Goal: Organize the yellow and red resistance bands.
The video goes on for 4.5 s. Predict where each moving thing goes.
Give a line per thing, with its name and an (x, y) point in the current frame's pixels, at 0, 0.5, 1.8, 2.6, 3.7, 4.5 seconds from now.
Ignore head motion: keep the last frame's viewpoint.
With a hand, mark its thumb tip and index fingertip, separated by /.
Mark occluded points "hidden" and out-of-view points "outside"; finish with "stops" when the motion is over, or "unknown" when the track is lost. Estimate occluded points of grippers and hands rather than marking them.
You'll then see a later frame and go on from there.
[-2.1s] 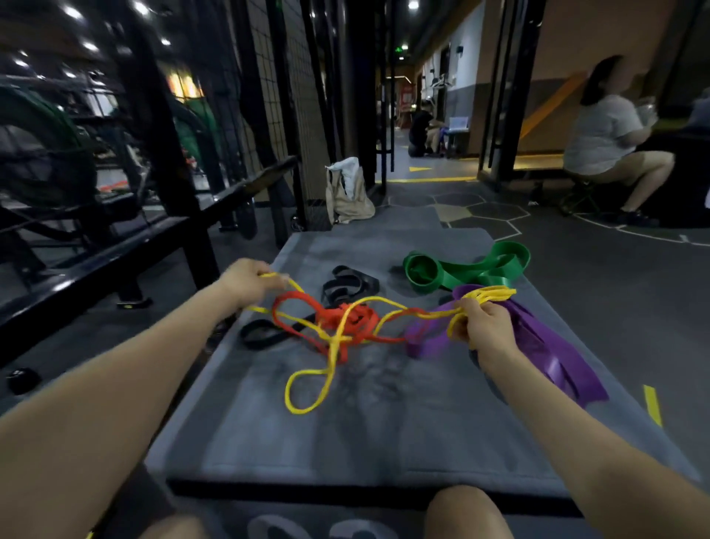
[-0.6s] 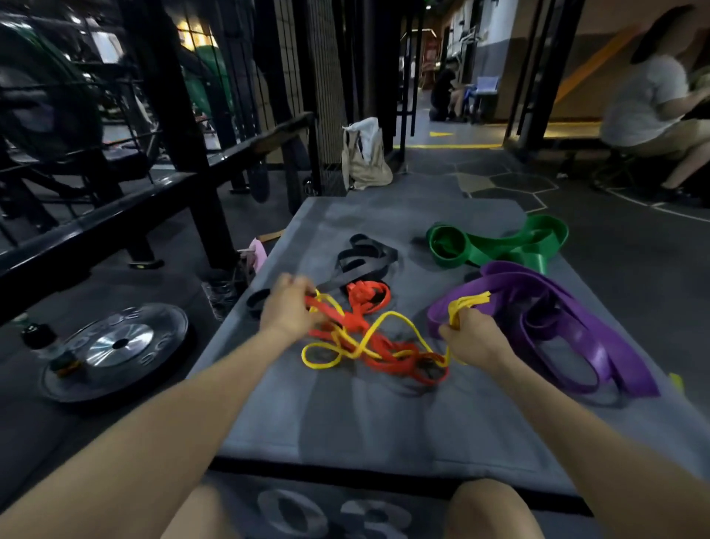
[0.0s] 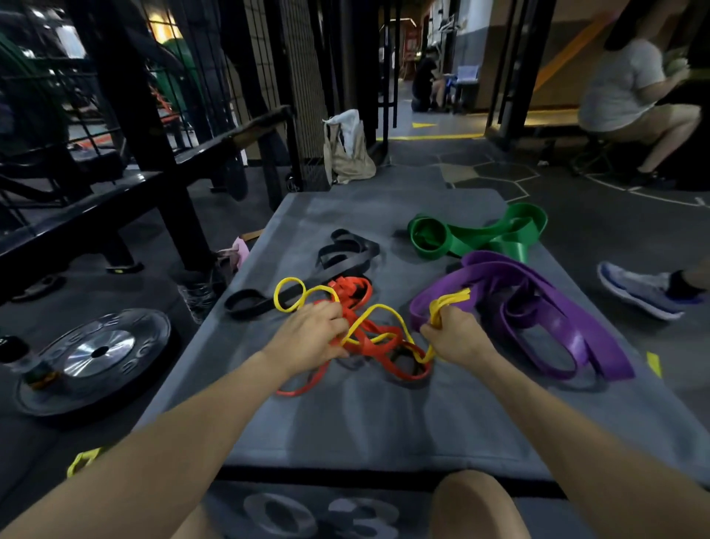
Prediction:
yellow resistance band: (372, 315) (379, 322) (280, 222) (269, 245) (287, 428) (361, 475)
red resistance band: (361, 339) (366, 336) (305, 288) (314, 316) (320, 412) (318, 419)
left hand: (340, 363)/(335, 342) (320, 367)/(328, 353) (184, 162)/(148, 146) (168, 191)/(140, 194) (267, 434)/(252, 432) (356, 435)/(391, 467)
right hand: (426, 327)/(442, 336) (444, 329)/(461, 336) (445, 248)/(449, 258) (437, 267)/(436, 272) (421, 353)/(422, 362) (373, 487)/(365, 478)

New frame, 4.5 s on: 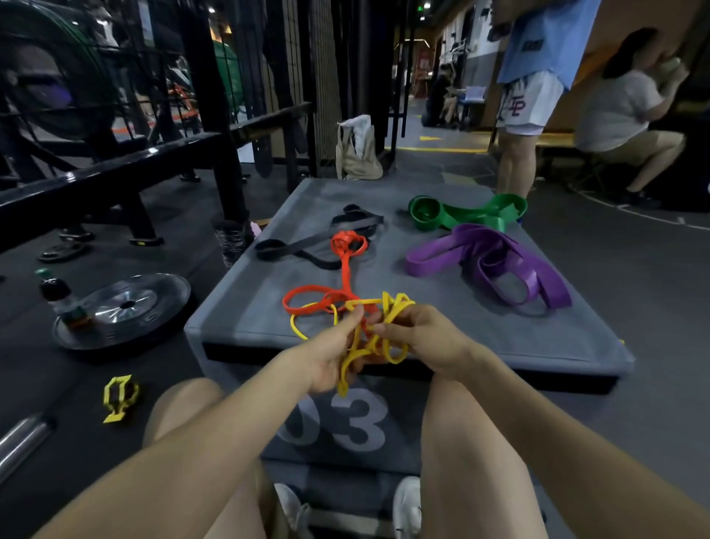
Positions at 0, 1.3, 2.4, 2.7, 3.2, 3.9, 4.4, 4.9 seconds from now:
yellow resistance band: (366, 328) (225, 281) (216, 271) (276, 272) (272, 267) (295, 266) (309, 274) (281, 261)
red resistance band: (338, 289) (299, 282) (301, 277) (362, 263) (378, 257) (352, 257) (347, 262) (361, 267)
left hand: (364, 303)/(387, 326) (213, 246)/(219, 264) (192, 221)/(206, 244) (216, 232)/(230, 247) (313, 272)/(308, 258) (256, 261)/(251, 258) (324, 249)/(323, 263) (324, 259)/(330, 263)
right hand: (374, 330)/(368, 330) (322, 274)/(317, 264) (328, 281)/(330, 268) (404, 254)/(403, 249) (342, 265)/(346, 241) (357, 246)/(352, 245) (352, 261)/(345, 253) (331, 254)/(333, 257)

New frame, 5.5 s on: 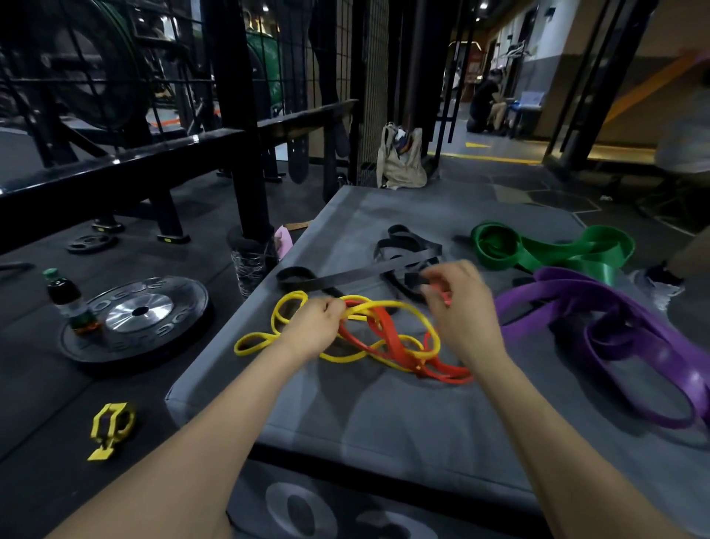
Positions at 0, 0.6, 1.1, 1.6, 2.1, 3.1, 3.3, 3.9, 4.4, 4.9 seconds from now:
yellow resistance band: (349, 333) (369, 328) (344, 354) (377, 330) (371, 326) (351, 328) (349, 326) (404, 281) (485, 191) (431, 304)
red resistance band: (405, 345) (423, 343) (422, 342) (402, 363) (388, 354) (379, 349) (381, 347) (381, 316) (392, 243) (368, 258)
left hand: (337, 302)/(338, 323) (344, 302)/(343, 322) (348, 313)/(344, 331) (317, 311)/(321, 328) (302, 304)/(309, 319) (295, 305)/(300, 318) (301, 298)/(305, 309) (313, 242)/(309, 243) (267, 168)/(258, 162) (342, 107)/(351, 99)
right hand: (426, 287)/(423, 278) (441, 278)/(432, 285) (370, 322)/(367, 304) (434, 276)/(430, 282) (439, 300)/(436, 293) (394, 286)/(399, 307) (390, 285)/(404, 311) (465, 199)/(461, 194) outside (534, 308)/(527, 308)

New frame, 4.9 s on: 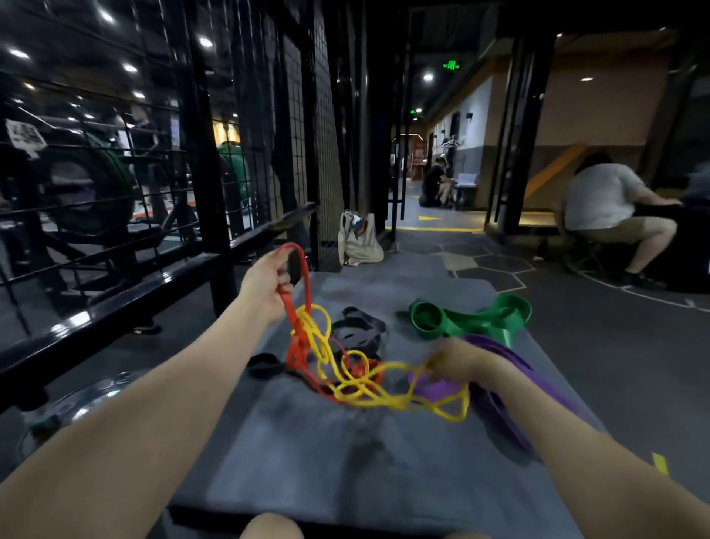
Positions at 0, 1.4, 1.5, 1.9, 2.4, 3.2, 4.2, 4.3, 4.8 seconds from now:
yellow resistance band: (361, 378) (394, 344) (382, 350) (330, 384) (324, 382) (324, 387) (303, 424) (299, 423) (294, 434)
red resistance band: (311, 350) (345, 315) (339, 312) (316, 315) (327, 310) (365, 313) (373, 362) (365, 362) (352, 402)
left hand: (287, 254)/(292, 251) (370, 241)/(362, 271) (359, 268)/(355, 277) (288, 286)/(313, 269) (271, 299)/(283, 279) (294, 277)/(282, 297) (333, 371)/(335, 361) (321, 352)/(322, 358) (308, 341)/(317, 344)
right hand: (428, 374)/(426, 374) (360, 301)/(338, 284) (362, 303)/(333, 292) (365, 323)/(357, 323) (364, 308)/(364, 316) (414, 290)/(406, 288) (421, 327)/(410, 325) (427, 339)/(416, 334) (383, 383)/(368, 375)

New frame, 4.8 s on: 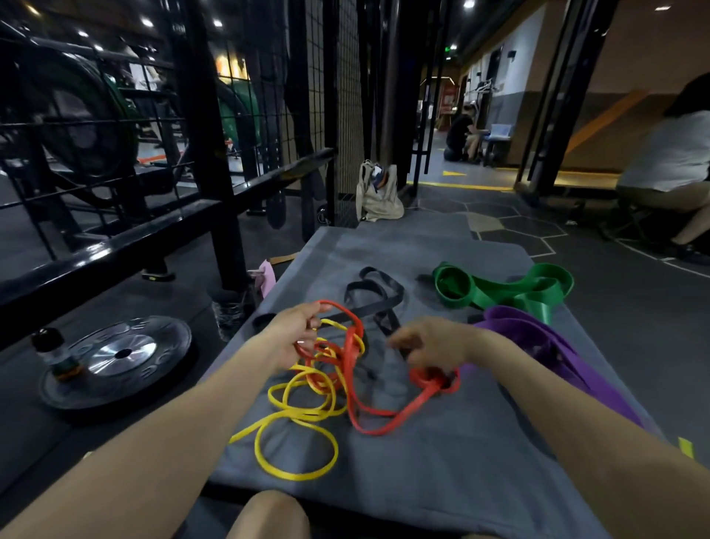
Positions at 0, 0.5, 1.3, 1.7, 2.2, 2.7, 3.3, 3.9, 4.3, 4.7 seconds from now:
yellow resistance band: (300, 411) (297, 421) (344, 283) (395, 294) (328, 410) (358, 371) (373, 361) (359, 351) (360, 378) (362, 403)
red resistance band: (366, 378) (347, 387) (370, 360) (386, 341) (354, 334) (378, 305) (393, 315) (399, 322) (401, 355) (426, 368)
left hand: (319, 307)/(329, 311) (278, 335)/(286, 341) (265, 334)/(269, 341) (244, 278)/(255, 284) (311, 147)/(322, 157) (247, 120)/(268, 127) (263, 223)/(262, 239) (303, 237)/(316, 242) (247, 275)/(250, 285) (379, 368)/(352, 382)
right hand: (404, 363)/(387, 350) (294, 399)/(311, 341) (341, 290)/(343, 288) (384, 291)/(386, 290) (378, 306)/(385, 262) (369, 275)/(375, 267) (418, 218)/(411, 227) (439, 230)/(439, 234) (463, 264)/(463, 267) (457, 290)/(457, 287)

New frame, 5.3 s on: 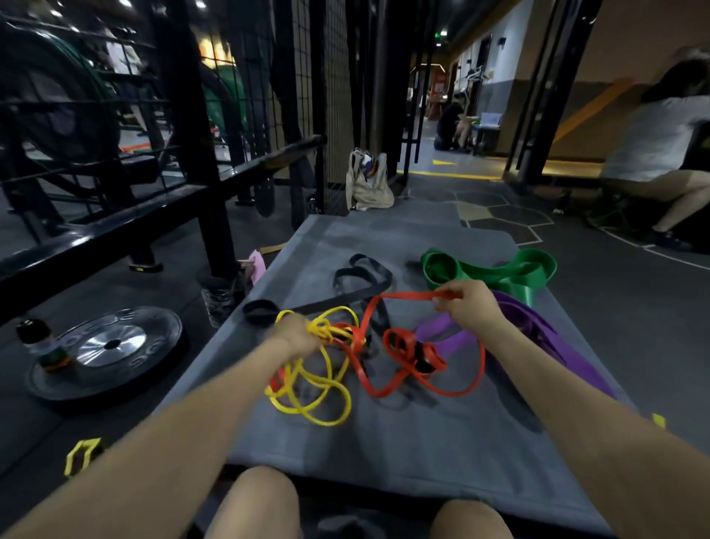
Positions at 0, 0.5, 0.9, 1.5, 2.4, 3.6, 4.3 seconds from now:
yellow resistance band: (313, 372) (246, 299) (240, 297) (252, 293) (265, 316) (292, 319) (276, 341)
red resistance band: (405, 350) (334, 342) (309, 324) (360, 323) (380, 349) (390, 322) (334, 329)
left hand: (319, 345)/(310, 350) (223, 241)/(236, 232) (221, 230)/(230, 219) (196, 210)/(204, 195) (236, 253)/(244, 251) (312, 262)/(305, 252) (288, 249)/(298, 256)
right hand: (434, 302)/(432, 297) (398, 332)/(407, 335) (303, 334)/(329, 312) (404, 323)/(402, 320) (412, 346)/(400, 331) (375, 268)/(391, 282) (365, 300)/(366, 298)

